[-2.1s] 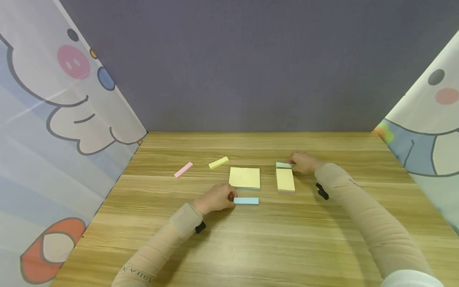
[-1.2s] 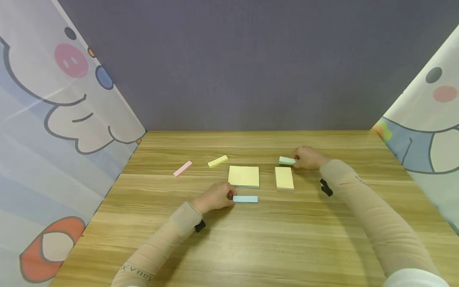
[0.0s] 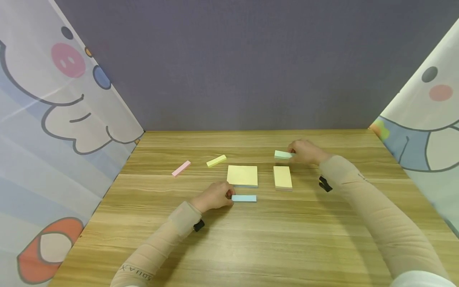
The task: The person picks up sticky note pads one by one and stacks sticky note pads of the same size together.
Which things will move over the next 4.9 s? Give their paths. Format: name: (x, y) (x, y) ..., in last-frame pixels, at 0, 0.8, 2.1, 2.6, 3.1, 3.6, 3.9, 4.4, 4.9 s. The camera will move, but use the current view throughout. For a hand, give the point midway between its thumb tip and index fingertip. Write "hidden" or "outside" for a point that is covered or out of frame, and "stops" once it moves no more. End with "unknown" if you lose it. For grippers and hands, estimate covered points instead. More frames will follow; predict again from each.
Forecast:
narrow green sticky note pad: (285, 155) (277, 158) (257, 176) (253, 179) (249, 184) (245, 189) (244, 193) stops
right hand: (293, 161) (287, 164) (260, 182) (257, 185) (253, 189) (249, 195) (247, 199) (247, 201) (247, 203)

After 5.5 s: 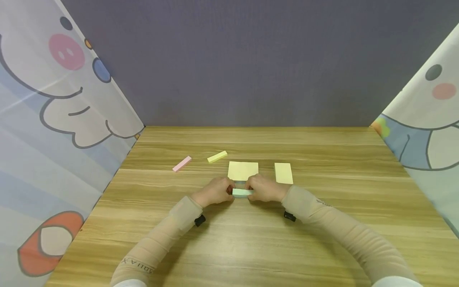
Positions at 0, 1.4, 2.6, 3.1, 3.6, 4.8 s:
left hand: (233, 199) (232, 199) (232, 197) (233, 196) (232, 196) (202, 180)

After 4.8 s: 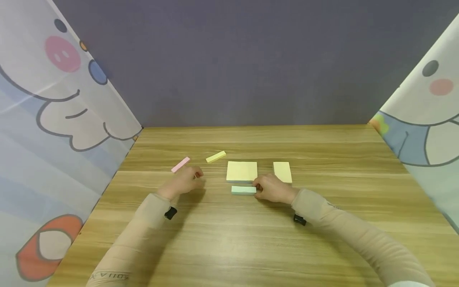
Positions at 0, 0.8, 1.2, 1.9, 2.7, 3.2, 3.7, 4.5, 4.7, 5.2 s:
left hand: (200, 181) (175, 164) (175, 163) (179, 166) stops

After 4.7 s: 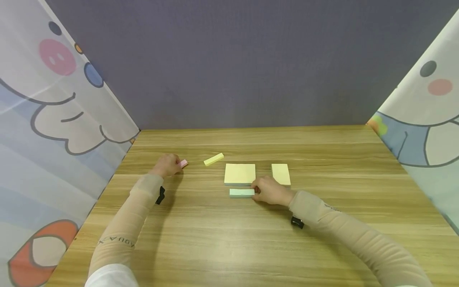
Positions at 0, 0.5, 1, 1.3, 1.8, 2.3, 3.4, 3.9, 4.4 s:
narrow pink sticky note pad: (180, 166) (181, 165) (184, 165) (186, 165) (190, 164) (193, 165) (203, 166) (208, 169) (212, 173)
left hand: (176, 169) (177, 168) (181, 167) (184, 167) (187, 166) (192, 167) (202, 171) (207, 174) (212, 177)

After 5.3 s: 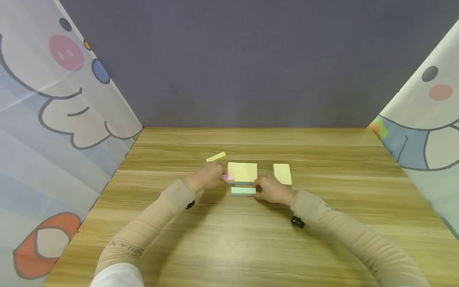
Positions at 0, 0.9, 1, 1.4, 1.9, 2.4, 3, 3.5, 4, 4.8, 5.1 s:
narrow pink sticky note pad: (224, 178) (232, 182) (233, 183) (236, 184) (237, 187) (241, 189) (244, 189) stops
left hand: (222, 184) (231, 188) (232, 189) (234, 190) (236, 192) (240, 194) stops

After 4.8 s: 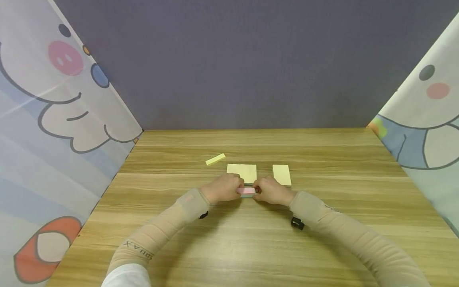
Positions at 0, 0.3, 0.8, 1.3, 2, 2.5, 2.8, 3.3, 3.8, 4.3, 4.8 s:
left hand: (239, 196) (240, 196) (240, 196) (238, 197) (234, 197) (234, 197) (232, 196) (220, 168) (215, 153) (211, 158) (215, 161)

